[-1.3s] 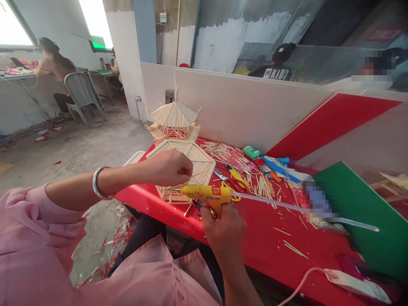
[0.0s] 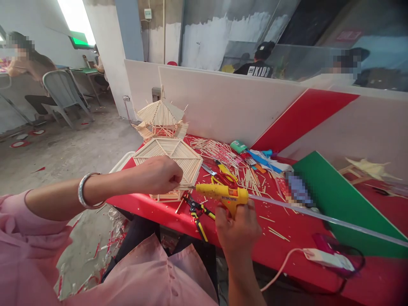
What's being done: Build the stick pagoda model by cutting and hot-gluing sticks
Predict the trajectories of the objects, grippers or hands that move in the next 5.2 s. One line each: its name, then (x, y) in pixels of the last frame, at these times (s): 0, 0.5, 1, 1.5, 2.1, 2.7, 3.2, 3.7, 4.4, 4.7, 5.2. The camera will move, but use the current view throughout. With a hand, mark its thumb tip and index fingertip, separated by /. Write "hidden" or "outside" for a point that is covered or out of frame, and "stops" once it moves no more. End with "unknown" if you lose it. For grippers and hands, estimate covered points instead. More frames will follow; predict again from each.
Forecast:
yellow hot glue gun: (227, 195) (218, 194) (227, 199) (235, 202) (234, 200) (245, 211) (239, 215) stops
short wooden stick: (186, 187) (183, 187) (185, 189) (188, 189) (189, 187) hidden hidden (174, 189) (171, 189) (172, 189) (170, 201)
left hand: (170, 181)/(173, 189) (171, 180)/(172, 187) (170, 181)/(172, 190) (172, 183)/(181, 191) (177, 193)/(179, 184) (139, 200)/(139, 196) (154, 208)/(153, 209) (168, 187)/(170, 206) (167, 184)/(169, 204) (165, 184)/(167, 205) (159, 194)/(165, 196)
right hand: (223, 201)/(228, 203) (219, 202)/(223, 197) (227, 207)/(230, 201) (232, 209)/(236, 206) (224, 203)/(237, 199) (246, 222)/(248, 221) (212, 210)/(208, 211) (186, 183)/(181, 204) (180, 182)/(178, 199) (182, 191)/(172, 200) (191, 209)/(185, 207)

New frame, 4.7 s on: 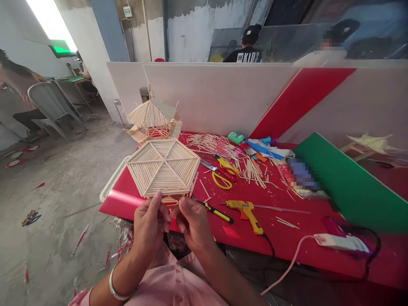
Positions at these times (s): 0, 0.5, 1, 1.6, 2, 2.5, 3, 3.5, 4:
short wooden stick: (171, 196) (170, 208) (170, 216) (161, 195) (165, 204) hidden hidden hidden hidden
left hand: (163, 191)/(167, 213) (157, 202)/(165, 202) (154, 221)/(156, 219) (151, 196)/(157, 193) (154, 204)/(154, 202) (192, 241)/(197, 248) (177, 222)/(178, 226) (158, 206)/(149, 195) (161, 207)/(156, 194)
right hand: (181, 197)/(172, 206) (193, 214)/(186, 213) (189, 213)/(185, 207) (172, 198)/(163, 194) (174, 203)/(168, 194) (200, 244)/(190, 235) (195, 215)/(192, 209) (179, 195)/(177, 190) (185, 191)/(181, 191)

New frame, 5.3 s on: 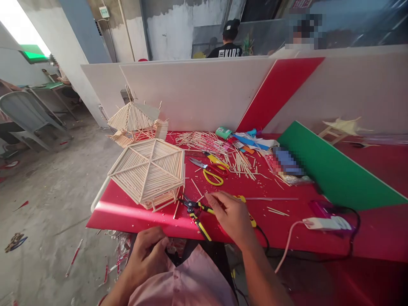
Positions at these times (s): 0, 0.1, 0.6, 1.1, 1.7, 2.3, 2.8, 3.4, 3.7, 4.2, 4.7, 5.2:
thin wooden stick: hidden hidden hidden hidden hidden (189, 123) (173, 125) (166, 187) (161, 193) stops
left hand: (166, 239)/(169, 249) (169, 236)/(175, 240) (167, 248)/(165, 254) (164, 238)/(170, 236) (134, 224)/(151, 218) (145, 126)/(151, 125) (172, 176)/(178, 189) (145, 196)/(153, 194) (132, 203)/(141, 204) (129, 202)/(137, 203) (130, 202)/(138, 204) (132, 201)/(135, 205)
right hand: (209, 196)/(207, 201) (210, 191)/(207, 188) (212, 174)/(213, 178) (223, 176)/(220, 175) (197, 161)/(198, 157) (196, 133)/(198, 135) (185, 215)/(181, 218) (182, 176)/(180, 178) (183, 177)/(179, 178) (192, 179)/(178, 179) stops

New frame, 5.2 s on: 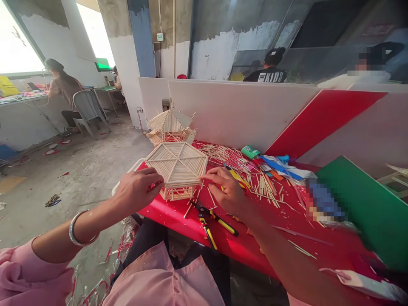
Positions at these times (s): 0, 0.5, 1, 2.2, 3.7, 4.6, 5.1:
black and yellow cutting snips: (207, 218) (207, 218) (207, 218) (212, 230) (244, 229) (239, 224) (214, 190)
thin wooden stick: (183, 180) (183, 180) (184, 181) (229, 210) (219, 207) (212, 206) (209, 200)
left hand: (160, 181)/(161, 187) (162, 182)/(160, 188) (162, 182)/(161, 188) (221, 219)/(217, 223) (224, 209)/(225, 217) (215, 206)/(215, 206) (213, 203)/(212, 199)
right hand: (211, 182)/(197, 177) (212, 182)/(198, 175) (211, 183)/(197, 178) (218, 246)/(217, 217) (251, 253)/(238, 223) (251, 247)/(243, 219) (215, 200)/(222, 185)

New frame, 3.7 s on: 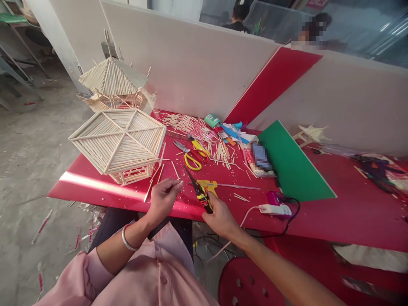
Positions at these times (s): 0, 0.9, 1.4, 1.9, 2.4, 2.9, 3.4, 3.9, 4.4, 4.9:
black and yellow cutting snips: (201, 195) (198, 191) (177, 163) (173, 162) stops
thin wooden stick: (178, 182) (173, 180) (170, 174) (172, 168) (174, 166) (176, 183) (171, 191) (169, 193) (170, 186) (175, 168)
thin wooden stick: hidden hidden hidden (175, 131) (181, 138) (174, 208) (159, 218) (156, 216) (166, 194) (169, 183)
left hand: (182, 184)/(183, 191) (176, 181)/(176, 180) (174, 177)/(174, 173) (175, 171)/(175, 172) (178, 169)/(176, 175) (180, 181)/(177, 183) (174, 190)/(176, 192) (173, 189)/(173, 198) (167, 193)/(166, 203) (165, 192)/(163, 198)
right hand: (206, 214)/(197, 191) (206, 208)/(201, 186) (178, 173)/(184, 157) (181, 136)/(183, 137) (188, 145)/(186, 146) (178, 219)/(178, 225) (174, 186)/(171, 182) (173, 185)/(170, 184) (178, 173)/(177, 173) (185, 158)/(183, 159)

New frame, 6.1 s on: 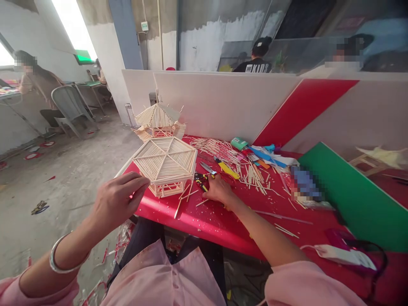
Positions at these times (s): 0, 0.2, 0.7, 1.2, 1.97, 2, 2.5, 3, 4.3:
black and yellow cutting snips: (202, 180) (210, 176) (233, 173) (222, 184) (214, 187) (214, 186) (210, 189) (212, 197) (223, 232)
thin wooden stick: (170, 178) (172, 177) (175, 177) (176, 178) (177, 178) (177, 178) (177, 178) (176, 173) (223, 199)
left hand: (143, 184)/(151, 185) (147, 180)/(154, 182) (153, 178)/(158, 181) (152, 178)/(158, 181) (153, 179)/(160, 181) (153, 179)/(160, 181) (152, 179)/(159, 183) (152, 184)/(161, 184) (209, 212)/(210, 217)
right hand: (204, 195)/(209, 177) (211, 186)/(216, 173) (246, 186)/(218, 177) (231, 206)/(212, 188) (218, 212)/(205, 196) (218, 212)/(205, 196) (214, 216)/(200, 203) (209, 234)/(198, 211) (230, 258)/(225, 219)

